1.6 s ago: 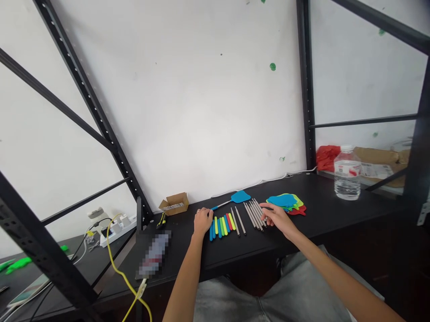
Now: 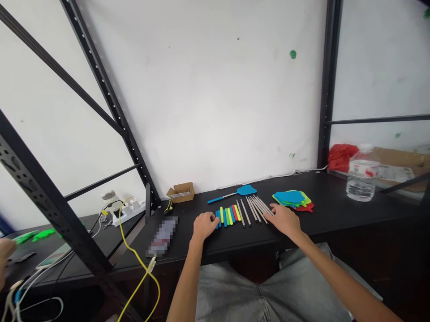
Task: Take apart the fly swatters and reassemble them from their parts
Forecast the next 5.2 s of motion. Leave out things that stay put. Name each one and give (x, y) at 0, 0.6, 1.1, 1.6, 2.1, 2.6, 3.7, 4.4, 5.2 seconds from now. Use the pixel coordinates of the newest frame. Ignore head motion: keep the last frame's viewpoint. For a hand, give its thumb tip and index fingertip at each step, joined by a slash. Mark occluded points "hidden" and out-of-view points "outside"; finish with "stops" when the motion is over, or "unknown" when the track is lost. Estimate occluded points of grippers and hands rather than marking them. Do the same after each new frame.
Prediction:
blue plastic handle grip: (217, 219) (217, 219) (217, 219) (217, 217) (217, 215) (214, 211) (218, 211) (220, 213) (223, 215)
silver metal rod: hidden hidden (260, 206) (264, 200) (269, 194) (270, 193) (262, 210) (249, 214) (249, 218)
left hand: (216, 219)/(214, 223) (215, 219)/(214, 223) (215, 219)/(214, 222) (215, 218)/(214, 222) (215, 218)/(214, 222) (213, 214)/(212, 219) (218, 213)/(221, 209) (219, 214)/(222, 211) (222, 214)/(225, 212)

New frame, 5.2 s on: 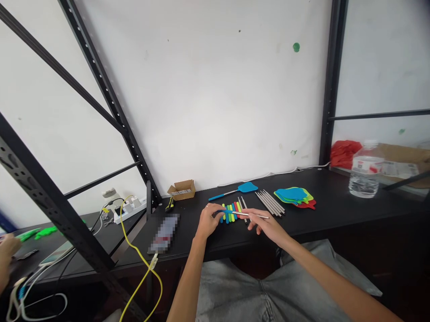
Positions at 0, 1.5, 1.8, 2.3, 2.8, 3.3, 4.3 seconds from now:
silver metal rod: (251, 216) (244, 208) (245, 207) (246, 210) (236, 201) stops
right hand: (250, 214)/(241, 212) (253, 209)/(248, 206) (258, 207)/(254, 205) (259, 210)/(256, 211) (272, 197)/(270, 195) (291, 202)/(296, 193) (296, 200)/(296, 196)

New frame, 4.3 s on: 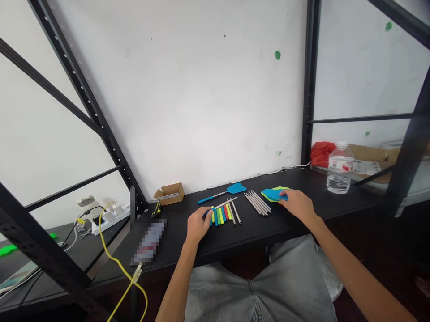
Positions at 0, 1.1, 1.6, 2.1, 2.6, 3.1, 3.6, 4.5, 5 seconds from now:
silver metal rod: (225, 203) (226, 203) (226, 204) (227, 204) (226, 204) (227, 204) (227, 204) (227, 204) (230, 213)
blue fly swatter head: (275, 194) (292, 173) (303, 174) (280, 190) (273, 191) (257, 191) (251, 191) (252, 191) (255, 200)
right hand: (281, 199)/(281, 195) (298, 179)/(300, 180) (306, 175)/(306, 174) (286, 184)/(288, 181) (280, 192)/(282, 183) (266, 194)/(272, 193) (261, 194)/(267, 195) (260, 195)/(265, 193) (257, 199)/(256, 196)

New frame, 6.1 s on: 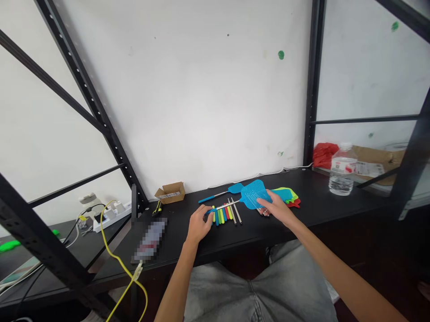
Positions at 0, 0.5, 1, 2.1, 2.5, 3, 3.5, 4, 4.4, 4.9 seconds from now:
blue plastic handle grip: (212, 211) (211, 212) (208, 215) (210, 217) (210, 215) (204, 203) (211, 196) (211, 198) (211, 200) (207, 203)
silver metal rod: (228, 205) (228, 206) (225, 208) (224, 212) (225, 210) (216, 194) (221, 193) stops
blue fly swatter head: (255, 195) (252, 196) (252, 196) (247, 202) (249, 202) (232, 181) (237, 186) stops
left hand: (213, 212)/(215, 210) (212, 213)/(214, 211) (211, 215)/(214, 214) (213, 216)/(215, 217) (213, 216)/(216, 215) (204, 206)/(204, 202) (207, 198)/(209, 196) (208, 201)/(210, 199) (208, 203)/(210, 202) (214, 210)/(212, 210)
right hand: (257, 199)/(258, 198) (255, 201)/(255, 196) (253, 203)/(255, 194) (250, 209)/(248, 197) (250, 209)/(251, 198) (251, 207)/(252, 198) (252, 208)/(251, 199) (251, 209)/(250, 199) (250, 211)/(247, 206) (251, 213)/(247, 211)

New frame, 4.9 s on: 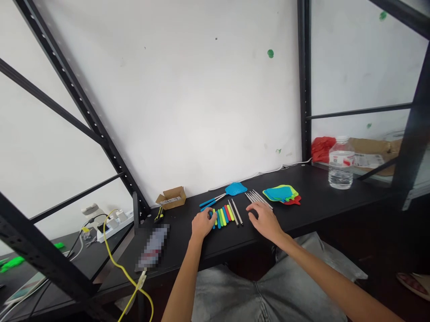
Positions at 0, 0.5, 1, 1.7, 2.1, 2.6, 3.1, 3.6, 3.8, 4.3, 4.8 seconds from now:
bunch of silver metal rods: (257, 199) (254, 200) (251, 202) (244, 209) stops
right hand: (252, 213)/(247, 212) (254, 213)/(253, 200) (251, 218)/(249, 211) (249, 224)/(244, 211) (250, 220)/(247, 209) (250, 219)/(247, 210) (251, 218)/(248, 211) (253, 216)/(251, 210) (253, 215)/(251, 209) (254, 216)/(252, 209) (257, 212)/(255, 205)

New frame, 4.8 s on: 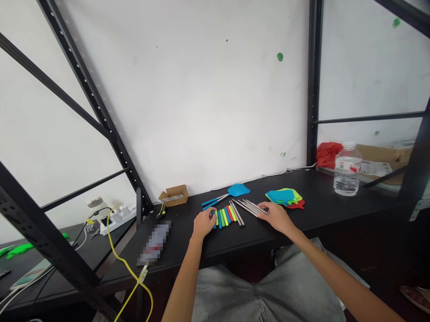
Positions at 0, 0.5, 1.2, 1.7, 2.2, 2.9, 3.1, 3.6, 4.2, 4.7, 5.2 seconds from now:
blue plastic handle grip: (212, 216) (212, 217) (211, 215) (207, 207) (210, 209) (219, 218) (219, 218) (222, 217) (221, 217) (217, 216) (216, 216)
silver metal rod: (257, 207) (257, 206) (270, 203) (268, 199) (259, 203) (244, 214) (243, 215) (243, 215) (239, 211) (236, 210) (235, 210)
left hand: (214, 214)/(216, 212) (212, 216)/(216, 211) (213, 215)/(213, 212) (210, 208)/(211, 204) (211, 209)/(216, 204) (224, 217)/(225, 214) (225, 218)/(225, 214) (228, 218)/(228, 210) (227, 216)/(226, 214) (224, 214)/(223, 215) (220, 214)/(218, 220)
right hand: (259, 213)/(258, 207) (261, 210)/(259, 211) (271, 197)/(266, 202) (268, 196)/(268, 200) (258, 199)/(259, 202) (249, 212)/(244, 212) (249, 214)/(242, 213) (248, 213)/(243, 213) (256, 204)/(251, 207) stops

